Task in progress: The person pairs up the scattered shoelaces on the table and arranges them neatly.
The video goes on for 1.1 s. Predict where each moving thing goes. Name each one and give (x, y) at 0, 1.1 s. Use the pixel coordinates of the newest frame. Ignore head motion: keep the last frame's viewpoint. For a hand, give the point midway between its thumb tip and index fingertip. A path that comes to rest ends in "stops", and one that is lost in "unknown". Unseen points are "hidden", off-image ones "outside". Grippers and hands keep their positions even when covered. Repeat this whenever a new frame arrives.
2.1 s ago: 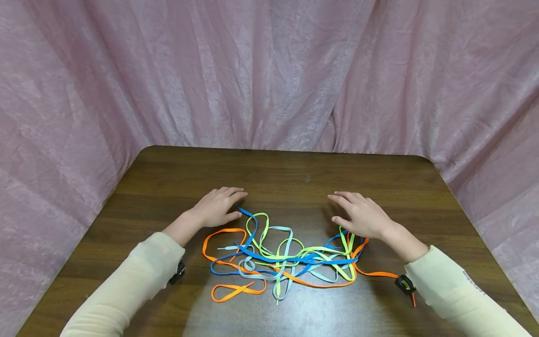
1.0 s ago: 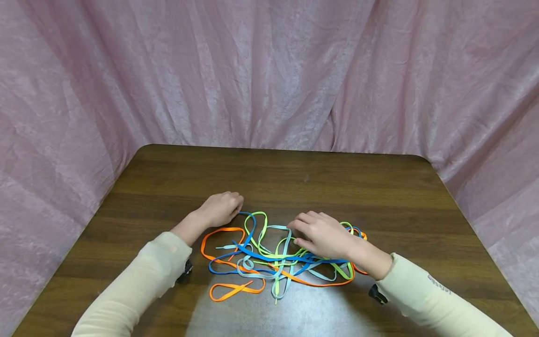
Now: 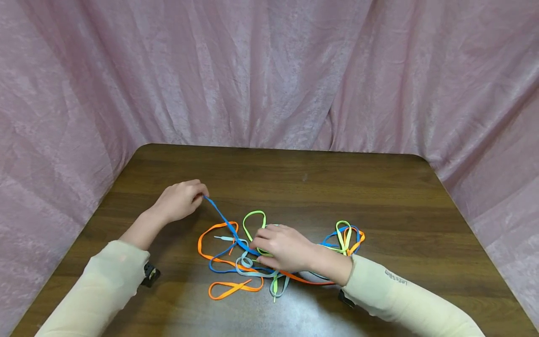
left hand: (203, 197) (190, 196)
right hand: (252, 254) (235, 268)

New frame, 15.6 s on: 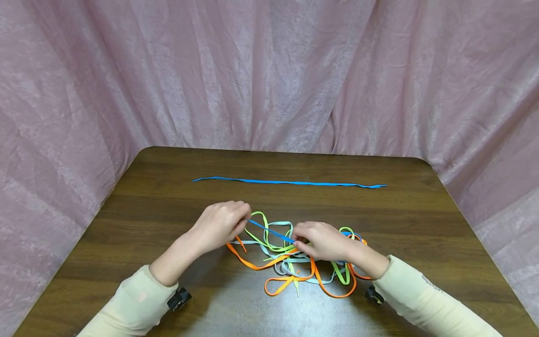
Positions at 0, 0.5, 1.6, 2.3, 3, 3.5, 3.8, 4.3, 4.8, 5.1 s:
blue shoelace: (293, 242) (300, 235) (307, 221) (295, 217) (286, 213) (285, 213) (285, 213) (285, 215) (287, 210) (288, 201)
left hand: (241, 219) (240, 223) (205, 214) (188, 210) (176, 208) (173, 208) (172, 209) (173, 211) (177, 206) (180, 196)
right hand: (292, 244) (296, 236) (334, 224) (351, 224) (370, 218) (382, 217) (387, 217) (390, 217) (390, 213) (391, 205)

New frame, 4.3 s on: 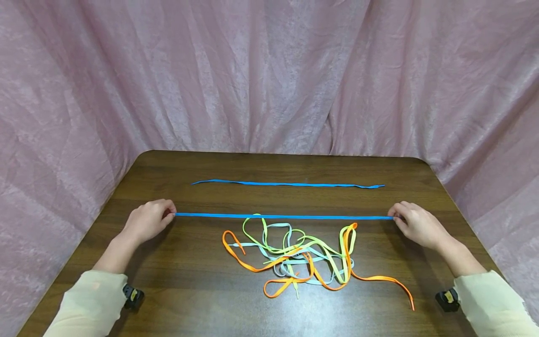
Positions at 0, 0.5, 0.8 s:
blue shoelace: (284, 216) (286, 212) (287, 203)
left hand: (172, 214) (176, 209) (179, 199)
right hand: (389, 217) (388, 213) (389, 205)

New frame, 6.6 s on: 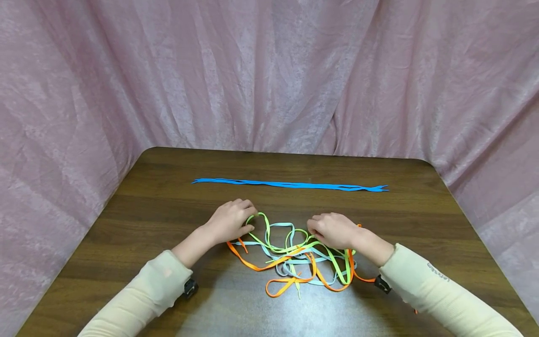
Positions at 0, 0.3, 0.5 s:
right hand: (313, 234) (318, 217) (323, 209)

